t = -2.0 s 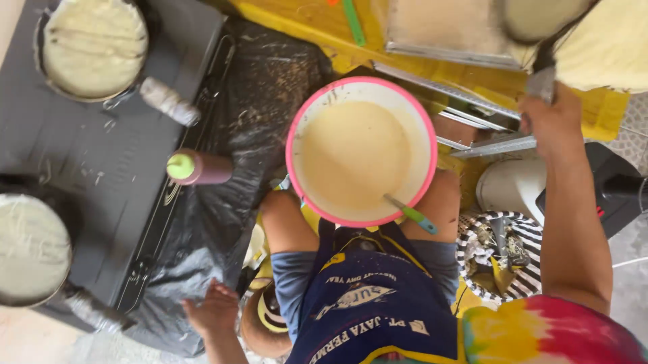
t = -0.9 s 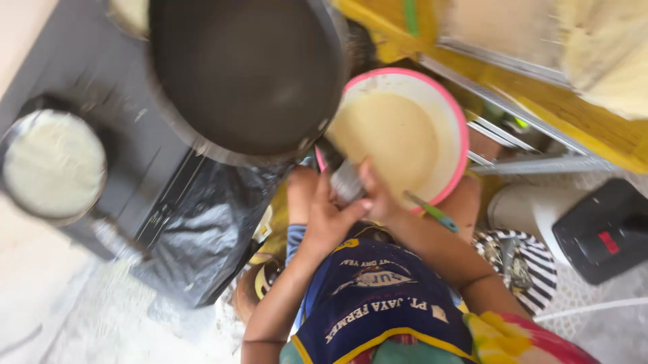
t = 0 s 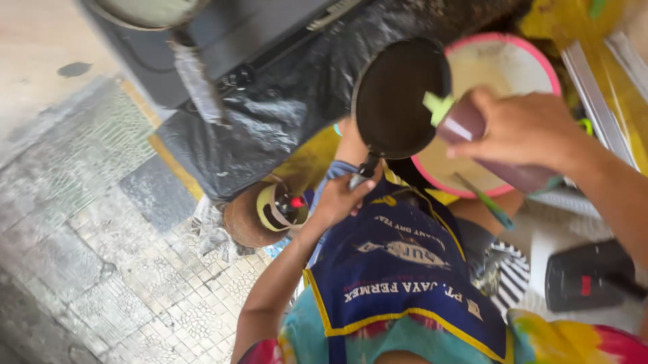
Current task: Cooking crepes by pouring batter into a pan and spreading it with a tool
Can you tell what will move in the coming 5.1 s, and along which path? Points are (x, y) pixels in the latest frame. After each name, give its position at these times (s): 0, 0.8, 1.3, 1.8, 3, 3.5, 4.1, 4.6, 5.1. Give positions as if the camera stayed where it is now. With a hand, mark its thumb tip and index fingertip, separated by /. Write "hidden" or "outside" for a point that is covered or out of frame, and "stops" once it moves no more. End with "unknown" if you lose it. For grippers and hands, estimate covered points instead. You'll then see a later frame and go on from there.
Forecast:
small black crepe pan with wrapped handle: (402, 98) (469, 115) (186, 61) (416, 99) (443, 65) (473, 57) (472, 138) (484, 139) (489, 141)
squeeze bottle of chocolate sauce with green cap: (491, 140) (567, 160) (371, 6) stops
ladle with green handle: (483, 200) (483, 200) (478, 194) (474, 189) (573, 121) (555, 137) (539, 147) (550, 143) (531, 135)
left hand: (373, 184)/(356, 197) (424, 186)/(409, 199) (317, 196)/(315, 203) (392, 184)/(370, 191) (432, 126)/(421, 147) (462, 150)/(452, 164) (464, 180)/(442, 186) (458, 187)/(442, 196) (461, 188)/(445, 199)
right hand: (446, 147)/(484, 102) (532, 149)/(571, 134) (349, 35)/outside (486, 205)/(490, 205) (597, 199)/(614, 170) (583, 218)/(610, 188) (552, 210)/(568, 194) (557, 210)/(579, 193) (544, 205)/(565, 186)

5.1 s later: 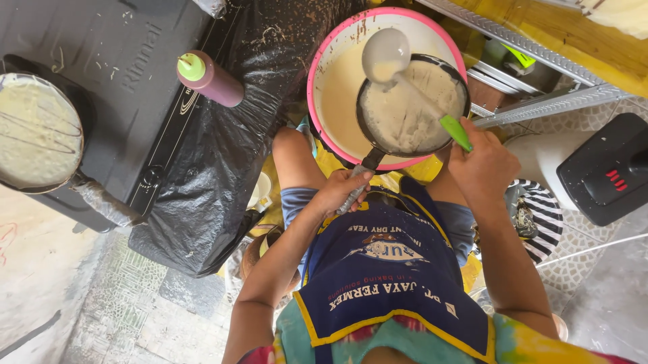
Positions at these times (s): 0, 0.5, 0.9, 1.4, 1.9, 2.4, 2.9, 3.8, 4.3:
small black crepe pan with wrapped handle: (413, 106) (379, 95) (390, 101) (374, 105) outside outside outside outside hidden
small black crepe pan with wrapped handle: hidden hidden hidden hidden outside outside outside (163, 16) (57, 173)
ladle with green handle: (416, 91) (424, 135) (412, 150) (430, 160) stops
left hand: (370, 173)/(368, 187) (326, 163)/(311, 168) (332, 154)/(319, 159) (342, 159)/(339, 172) outside/(220, 2) outside (294, 111)/(324, 117) (321, 157)/(289, 128) (199, 231)/(201, 227)
right hand: (458, 146)/(464, 120) (446, 155)/(447, 145) (431, 161)/(427, 155) (245, 15)/outside outside (524, 56)/(498, 43) (635, 31)/outside (292, 118)/(273, 132) (204, 110)/(212, 46)

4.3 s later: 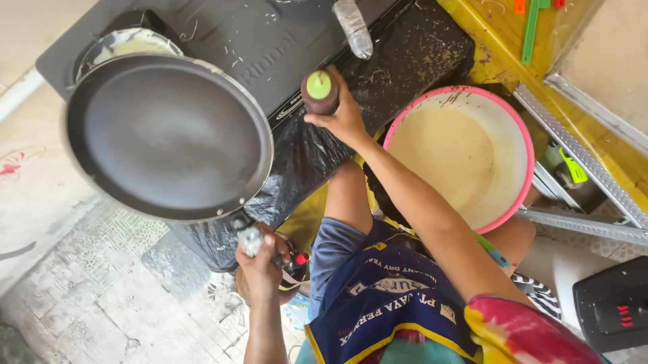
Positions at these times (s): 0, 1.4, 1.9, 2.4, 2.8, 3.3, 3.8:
small black crepe pan with wrapped handle: (168, 138) (445, 159) (265, 140) (429, 170) (448, 152) (455, 137) (454, 124)
squeeze bottle of chocolate sauce with green cap: (320, 93) (539, 184) (354, 89) stops
ladle with green handle: (490, 250) (490, 250) (483, 235) (477, 221) (526, 208) (508, 173) (527, 156)
left hand: (273, 238)/(271, 233) (395, 231)/(395, 232) (310, 253)/(309, 261) (385, 229)/(373, 229) (392, 193)/(372, 187) (415, 175)/(399, 189) (414, 199)/(415, 207)
right hand: (305, 120)/(339, 68) (510, 178)/(554, 151) (339, 102)/(366, 71) (498, 232)/(502, 240) (569, 249)/(577, 230) (567, 241)/(564, 208) (581, 231)/(582, 197)

